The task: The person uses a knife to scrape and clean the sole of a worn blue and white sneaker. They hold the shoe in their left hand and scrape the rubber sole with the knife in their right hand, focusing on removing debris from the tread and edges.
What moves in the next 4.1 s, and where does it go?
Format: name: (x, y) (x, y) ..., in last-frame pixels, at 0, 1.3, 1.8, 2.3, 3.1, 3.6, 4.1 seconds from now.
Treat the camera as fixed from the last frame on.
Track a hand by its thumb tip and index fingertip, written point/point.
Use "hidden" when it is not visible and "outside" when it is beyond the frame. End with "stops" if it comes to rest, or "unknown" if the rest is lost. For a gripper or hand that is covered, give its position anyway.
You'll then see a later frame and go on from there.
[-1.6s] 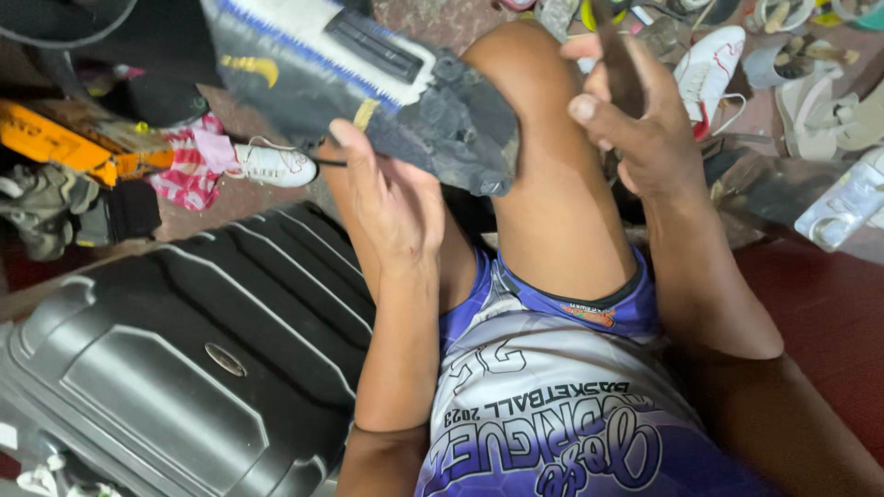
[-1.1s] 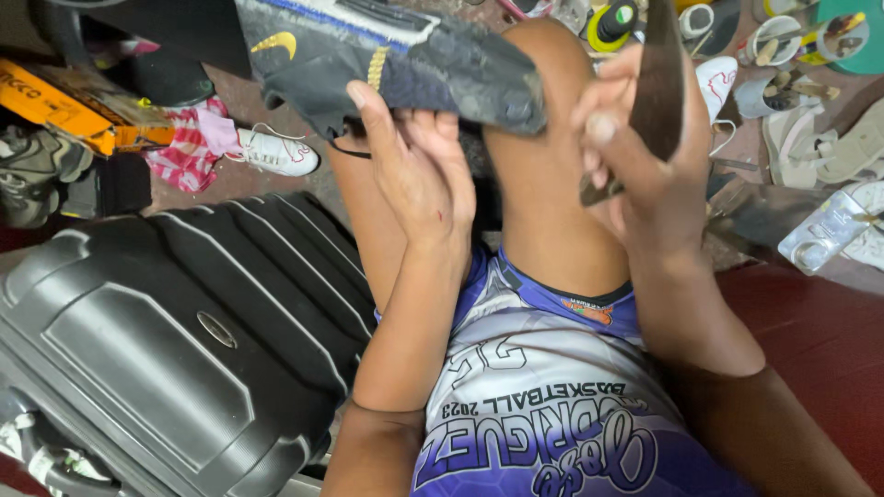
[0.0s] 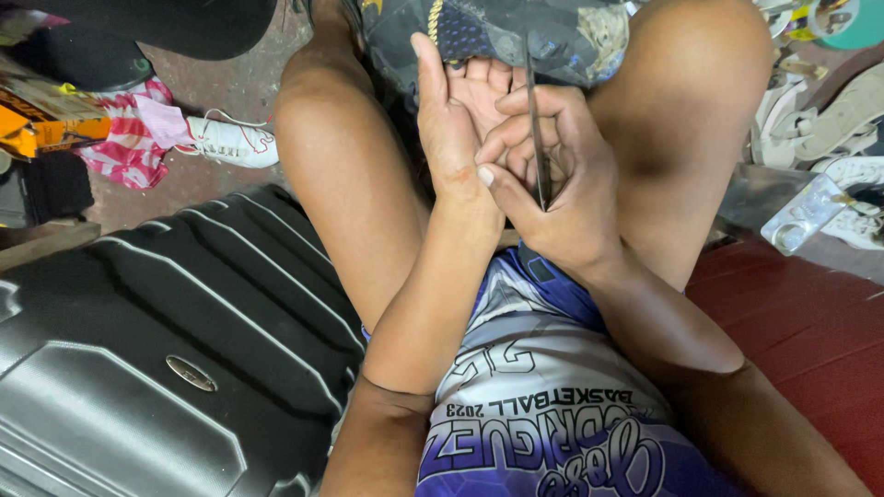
worn blue and white sneaker: (483, 30) (518, 66) (526, 68) (499, 60) (462, 57) (499, 98) (526, 128)
wide curved-blade knife: (536, 124) (506, 143) (516, 139) (527, 133) (619, 134) (612, 143) (606, 149)
left hand: (414, 46)/(475, 34) (427, 57)/(496, 69) (431, 49)/(498, 79) (425, 57)/(489, 50) (430, 107)/(471, 60) (466, 200)/(491, 192) (464, 197)/(483, 198)
right hand: (485, 167)/(513, 116) (471, 174)/(501, 113) (475, 175)/(506, 112) (487, 164)/(513, 114) (654, 35)/(633, 15) unknown

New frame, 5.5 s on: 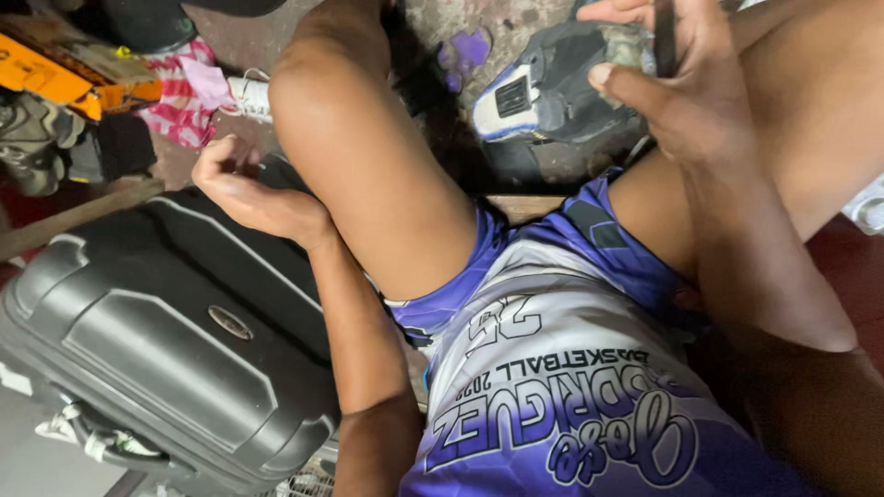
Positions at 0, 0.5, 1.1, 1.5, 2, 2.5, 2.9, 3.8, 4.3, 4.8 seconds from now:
worn blue and white sneaker: (566, 90) (556, 93) (559, 95) (558, 96) (558, 95) (540, 172) (507, 184) (470, 178) (495, 177) (502, 174)
wide curved-blade knife: (664, 39) (662, 42) (662, 49) (659, 53) (659, 47) (616, 50) (629, 62) (588, 117) (535, 187) (539, 186)
left hand: (215, 195)/(230, 153) (189, 189)/(233, 157) (198, 189)/(241, 164) (218, 173)/(247, 166) (231, 161)/(227, 144) (543, 202)/(523, 151) (510, 192)/(489, 168) (465, 175)/(460, 163) (504, 211)/(488, 166) (507, 204)/(493, 161)
right hand: (599, 79)/(618, 6) (601, 78)/(601, 23) (599, 82)/(595, 37) (596, 84)/(593, 36) (596, 93)/(599, 28) (594, 135)/(568, 62) (587, 55)/(594, 43) (565, 150)/(562, 131) (557, 205)/(545, 153) (563, 194)/(559, 165)

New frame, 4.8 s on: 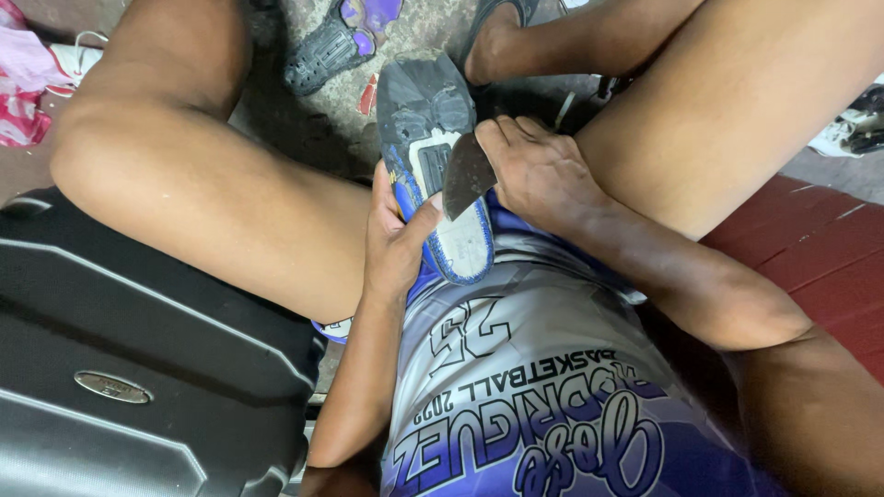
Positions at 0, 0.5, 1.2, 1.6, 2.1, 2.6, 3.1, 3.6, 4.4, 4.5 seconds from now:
worn blue and white sneaker: (432, 163) (433, 165) (426, 158) (431, 157) (437, 160) (471, 169) (424, 148) (415, 141) (434, 148) (434, 147)
wide curved-blade knife: (472, 171) (481, 157) (470, 170) (472, 170) (469, 154) (516, 76) (525, 97) (477, 140) stops
left hand: (443, 198)/(419, 148) (428, 186)/(414, 138) (438, 193)/(412, 144) (442, 191)/(415, 144) (450, 200)/(418, 138) (479, 217)/(453, 156) (402, 160)/(412, 120) (445, 174)/(402, 118) (463, 189)/(427, 129) (463, 189)/(427, 129)
right hand: (499, 176)/(492, 146) (500, 163)/(496, 136) (495, 175)/(489, 143) (499, 171)/(491, 139) (502, 150)/(496, 130) (531, 96)/(547, 43) (514, 103)/(514, 95) (500, 141)/(484, 107) (502, 149)/(494, 118) (505, 148)/(496, 116)

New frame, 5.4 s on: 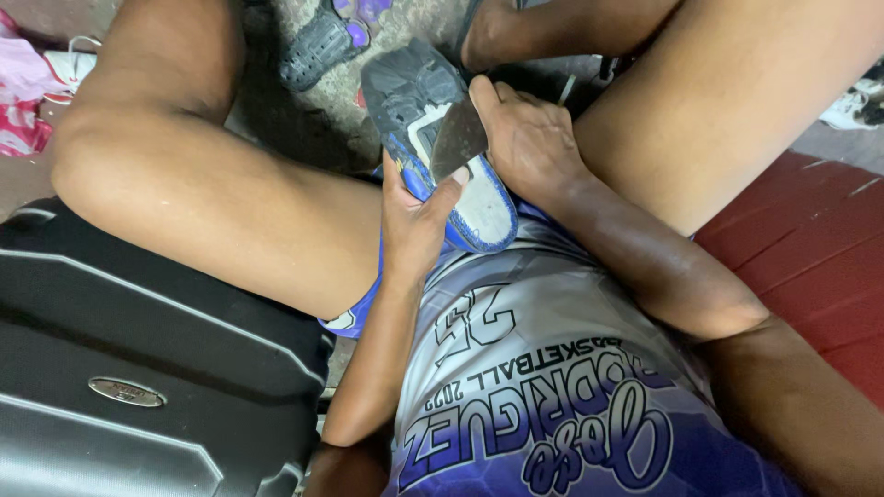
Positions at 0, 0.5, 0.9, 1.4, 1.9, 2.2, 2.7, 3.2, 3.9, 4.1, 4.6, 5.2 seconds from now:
worn blue and white sneaker: (434, 144) (453, 151) (421, 134) (440, 57) (420, 64) (422, 62) (426, 60) (419, 50) outside (460, 6) (461, 48) (436, 9)
wide curved-blade knife: (463, 135) (477, 78) (531, 43) (531, 74) hidden hidden hidden hidden outside outside (494, 7) outside
left hand: (463, 174)/(425, 121) (476, 188)/(437, 131) (438, 173)/(404, 110) (304, 90)/(338, 70) (248, 84)/(300, 97) (222, 109)/(271, 125) (56, 172)/(115, 170) (101, 145)/(129, 130) outside outside (445, 24)/(417, 24) outside
right hand: (494, 119)/(489, 106) (507, 91)/(502, 56) (487, 41)/(476, 56) outside/(453, 2) (412, 50)/(432, 18) (411, 49)/(425, 15) (408, 47)/(420, 12) (403, 45)/(428, 7) (455, 34)/outside (457, 50)/outside (455, 63)/(470, 24) (451, 23)/outside

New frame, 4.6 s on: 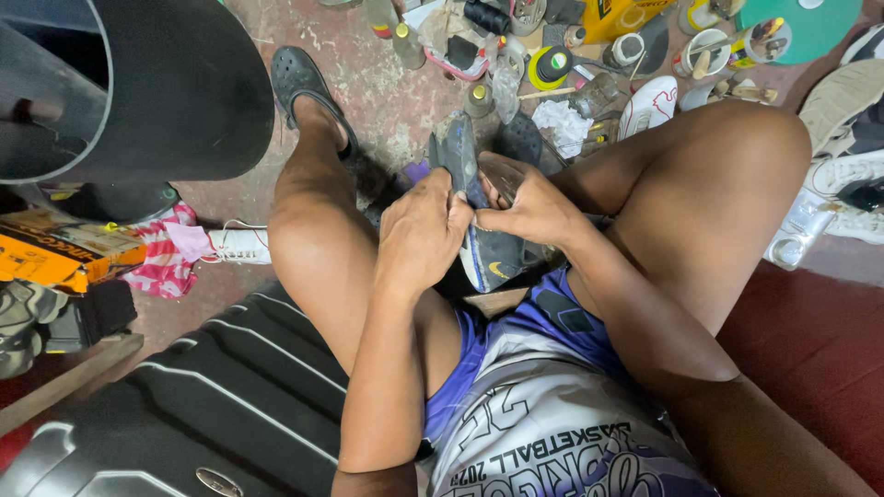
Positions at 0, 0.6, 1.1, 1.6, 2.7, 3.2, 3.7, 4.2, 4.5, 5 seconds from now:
worn blue and white sneaker: (477, 210) (458, 188) (474, 185) (464, 189) (457, 189) (467, 183) (468, 177) (466, 187) stops
wide curved-blade knife: (500, 182) (520, 157) (553, 148) (538, 151) (531, 149) (526, 155) (525, 143) (522, 140) (522, 145) (528, 147)
left hand: (462, 199)/(445, 199) (412, 172)/(417, 186) (312, 164)/(357, 203) (180, 231)/(253, 252) (188, 271)/(253, 241) (228, 238)/(286, 221) (240, 234)/(297, 224) (241, 282)/(279, 273) (205, 286)/(240, 281) (3, 436)/(27, 403)
right hand: (474, 218)/(484, 193) (469, 194)/(465, 167) (498, 184)/(492, 168) (488, 190)/(482, 166) (483, 192)/(477, 178) (491, 184)/(484, 159) (489, 175)/(485, 162) (485, 183)/(478, 155) (483, 189)/(477, 159) (488, 192)/(483, 173)

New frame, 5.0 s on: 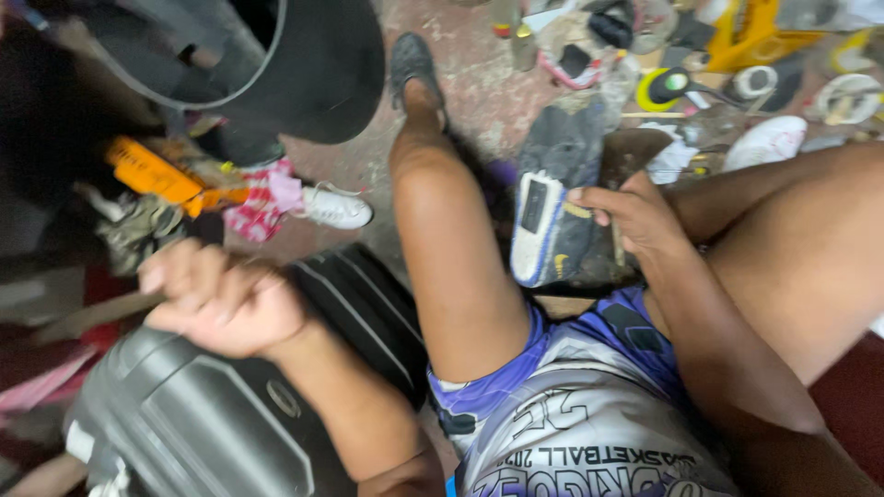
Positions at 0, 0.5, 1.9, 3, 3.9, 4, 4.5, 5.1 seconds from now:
worn blue and white sneaker: (559, 193) (548, 195) (550, 227) (545, 168) (559, 185) (558, 185) (539, 182) (545, 234)
wide curved-blade knife: (628, 159) (618, 160) hidden (634, 132) (667, 138) (663, 140) (638, 149) (616, 171)
left hand: (128, 318)/(159, 292) (201, 381)/(249, 333) (79, 299)/(68, 276) (300, 206)/(331, 187) (476, 173)/(490, 141) (543, 205)/(533, 142) (553, 206)/(521, 160) (497, 176)/(494, 136)
right hand: (577, 196)/(575, 177) (566, 191)/(564, 180) (539, 218)/(548, 206) (583, 164)/(575, 158) (616, 179)/(587, 139) (610, 182)/(589, 136) (589, 151)/(583, 130) (574, 212)/(560, 157)

